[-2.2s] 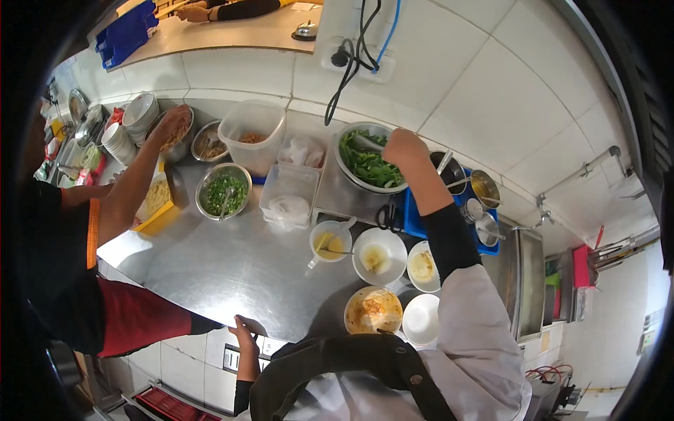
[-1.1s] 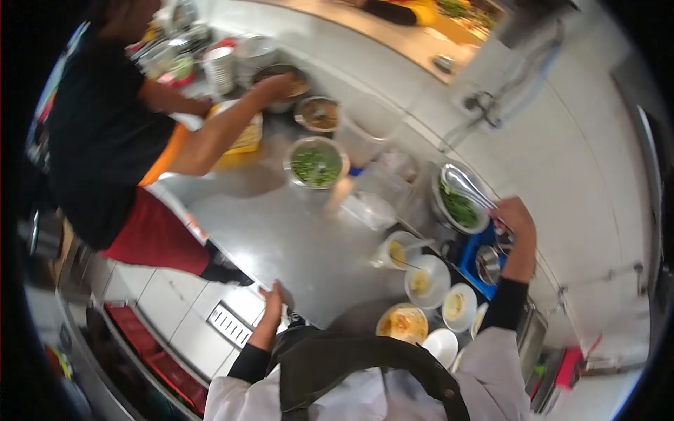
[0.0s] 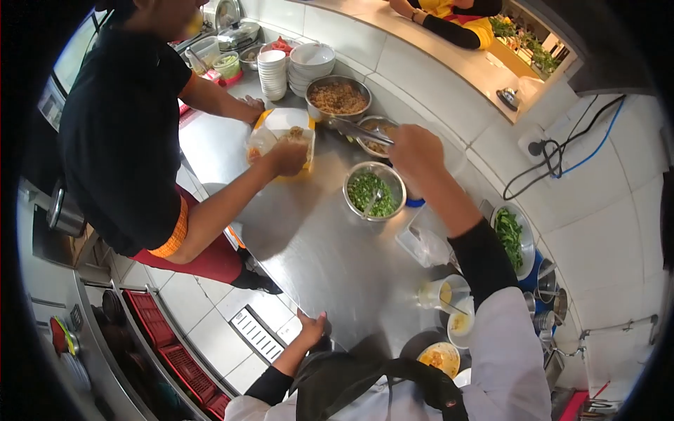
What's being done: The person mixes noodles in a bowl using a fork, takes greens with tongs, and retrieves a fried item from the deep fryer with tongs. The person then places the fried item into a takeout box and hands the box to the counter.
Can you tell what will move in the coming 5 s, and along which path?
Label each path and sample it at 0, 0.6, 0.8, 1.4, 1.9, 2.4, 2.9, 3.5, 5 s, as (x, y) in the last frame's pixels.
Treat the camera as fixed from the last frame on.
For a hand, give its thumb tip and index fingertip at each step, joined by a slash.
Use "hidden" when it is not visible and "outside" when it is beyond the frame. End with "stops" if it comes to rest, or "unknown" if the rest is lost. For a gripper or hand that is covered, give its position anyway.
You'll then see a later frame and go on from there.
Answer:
steel tongs: (360, 132) (303, 126) (305, 122) (336, 116) (567, 254) (552, 258) (561, 270) (547, 257) (543, 252)
small bunch of green stems: (329, 122) (303, 125) (298, 126) (312, 127) hidden hidden hidden hidden hidden
left hand: (324, 314)/(300, 306) (324, 315)/(300, 306) (325, 314)/(298, 309) (322, 318)/(297, 310) (326, 313)/(306, 305) (323, 314)/(306, 309) (324, 313)/(309, 311) (320, 311)/(310, 313) (317, 314)/(316, 325)
right hand: (395, 147)/(397, 145) (320, 122)/(319, 123) (321, 120)/(322, 119) (358, 120)/(357, 119) (577, 278)/(583, 267) (566, 274)/(566, 268) (579, 277)/(576, 267) (563, 269)/(563, 259) (562, 258)/(561, 253)

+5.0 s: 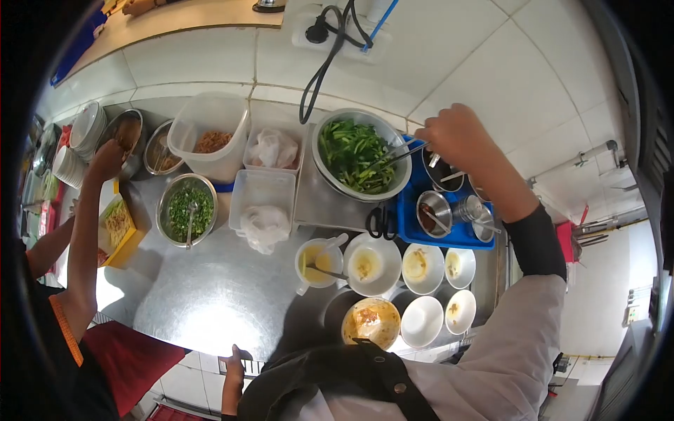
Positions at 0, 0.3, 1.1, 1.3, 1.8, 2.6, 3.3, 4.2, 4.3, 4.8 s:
steel tongs: (398, 154) (397, 157) (414, 125) (434, 119) (373, 153) (374, 170) (381, 166) (413, 156) (406, 156) (98, 182)
bunch of leafy greens: hidden hidden hidden hidden hidden hidden (353, 163) (383, 151) (370, 152) (110, 179)
left hand: (234, 346)/(246, 352) (234, 345)/(247, 353) (233, 346)/(234, 351) (233, 346)/(242, 352) (234, 346)/(242, 351) (233, 344)/(248, 357) (232, 344)/(226, 351) (233, 344)/(248, 352) (246, 345)/(249, 345) (242, 343)/(223, 346)
right hand: (434, 145)/(429, 140) (433, 156)/(426, 141) (453, 131)/(454, 122) (472, 129)/(474, 121) (410, 152)/(404, 138) (414, 180)/(414, 178) (413, 175)/(412, 162) (450, 171)/(453, 165) (442, 172)/(449, 165) (115, 178)/(117, 163)

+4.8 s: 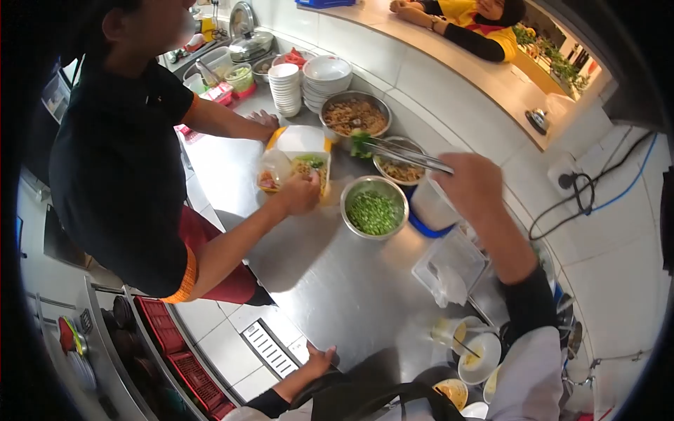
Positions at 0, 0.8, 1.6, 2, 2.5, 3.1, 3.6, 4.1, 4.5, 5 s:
steel tongs: (409, 157) (316, 141) (375, 124) (590, 324) (553, 315) hidden hidden hidden hidden hidden
bunch of leafy greens: (361, 145) (308, 159) (308, 159) (308, 159) (308, 159) hidden hidden hidden hidden hidden
right hand: (437, 177)/(443, 166) (335, 132)/(335, 131) (414, 143)/(419, 140) (582, 348)/(583, 351) (553, 329)/(557, 330) outside outside unknown

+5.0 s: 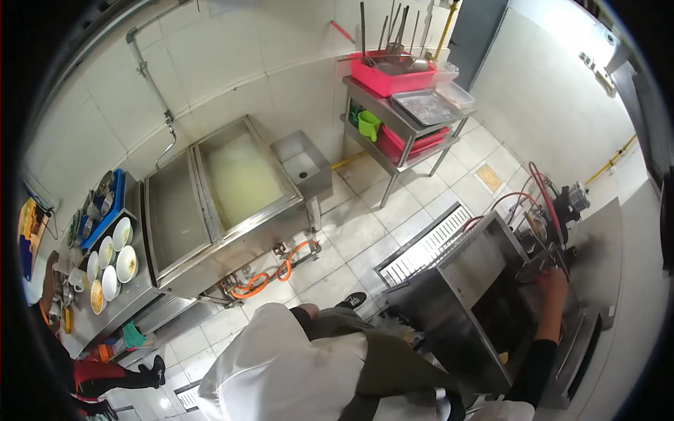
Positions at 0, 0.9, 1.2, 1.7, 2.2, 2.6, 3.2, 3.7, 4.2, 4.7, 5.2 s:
red-handled tongs: (537, 270) (547, 314) (526, 334) (504, 339) (506, 347) (503, 339) (509, 329) (505, 310) (506, 302) (510, 299) (502, 289)
golden fried roll: (503, 358) (503, 358) (503, 358) (505, 348) (500, 345) (490, 324) (495, 308) (500, 289) (502, 282) (505, 277) (499, 253)
left hand: (315, 318)/(314, 316) (363, 279)/(365, 279) (366, 278)/(369, 280) (342, 269)/(345, 272) (362, 274)/(364, 278) (352, 278)/(356, 281) (356, 279)/(359, 281) (353, 277)/(355, 278) (354, 273)/(358, 275) (352, 271)/(356, 273) (360, 273)/(363, 274)
right hand: (545, 279)/(550, 274) (555, 308)/(565, 311) (533, 329)/(534, 338) (510, 330)/(508, 338) (514, 347)/(512, 354) (514, 337)/(512, 343) (518, 324)/(518, 333) (512, 306)/(519, 311) (510, 300)/(518, 301) (515, 298)/(521, 300) (511, 286)/(519, 290)

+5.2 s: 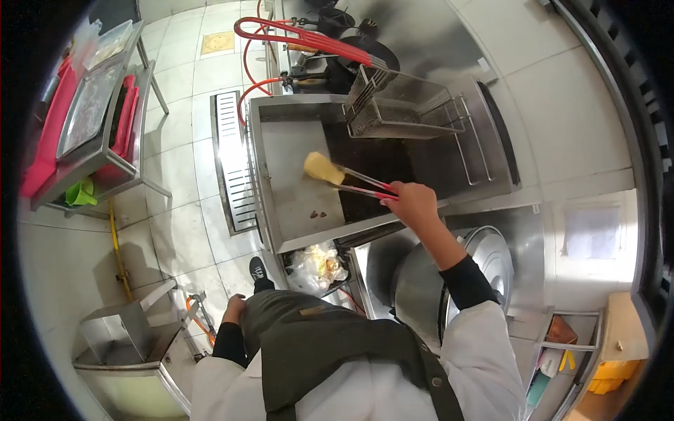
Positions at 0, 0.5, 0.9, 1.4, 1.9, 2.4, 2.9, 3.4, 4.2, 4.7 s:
red-handled tongs: (364, 184) (346, 189) (342, 183) (326, 184) (323, 185) (342, 192) (337, 193) (326, 188) (338, 180) (332, 180)
golden fried roll: (323, 169) (298, 179) (298, 179) (295, 180) (296, 181) (296, 180) (295, 176) stops
left hand: (243, 304)/(244, 297) (241, 307)/(242, 304) (240, 307)/(241, 300) (239, 312)/(239, 307) (246, 306)/(245, 304) (242, 311)/(241, 308) (243, 313)/(244, 307) (246, 313)/(245, 308) (244, 312)/(243, 310) (242, 321)/(244, 315)
right hand: (384, 202)/(396, 191) (374, 212)/(384, 197) (369, 202)/(377, 183) (352, 204)/(361, 191) (352, 205)/(361, 195) (369, 213)/(381, 199) (365, 213)/(376, 204) (351, 209)/(366, 200) (367, 206)/(371, 212) (355, 188)/(360, 195)

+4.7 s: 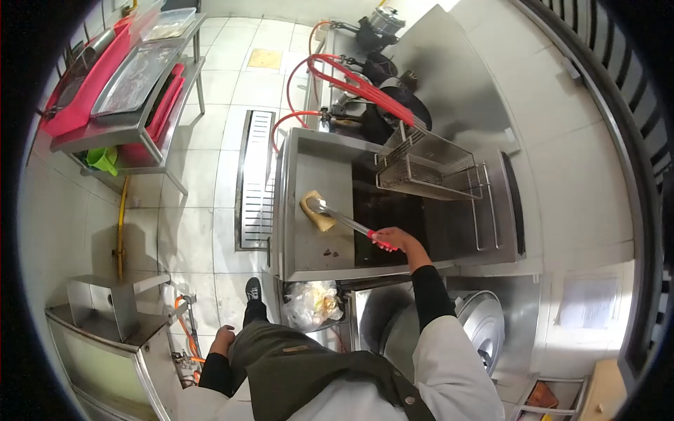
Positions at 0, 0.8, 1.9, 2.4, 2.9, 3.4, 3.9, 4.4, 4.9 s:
red-handled tongs: (353, 224) (347, 218) (358, 239) (366, 238) (392, 308) outside outside (489, 416) (489, 416)
golden fried roll: (317, 210) (319, 212) (322, 213) (341, 201) (387, 242) (501, 417) (503, 419) (499, 414) (495, 410)
left hand: (231, 335)/(234, 330) (234, 331)/(238, 327) (236, 320)/(238, 316) (225, 316)/(230, 313) (245, 320)/(248, 317) (337, 379)/(333, 376) (391, 417)/(382, 418) (479, 419)/outside outside
right hand: (372, 236)/(375, 244) (369, 229)/(371, 237) (374, 260)/(389, 257) (383, 271)/(386, 276) (403, 327)/(388, 338) outside outside outside outside

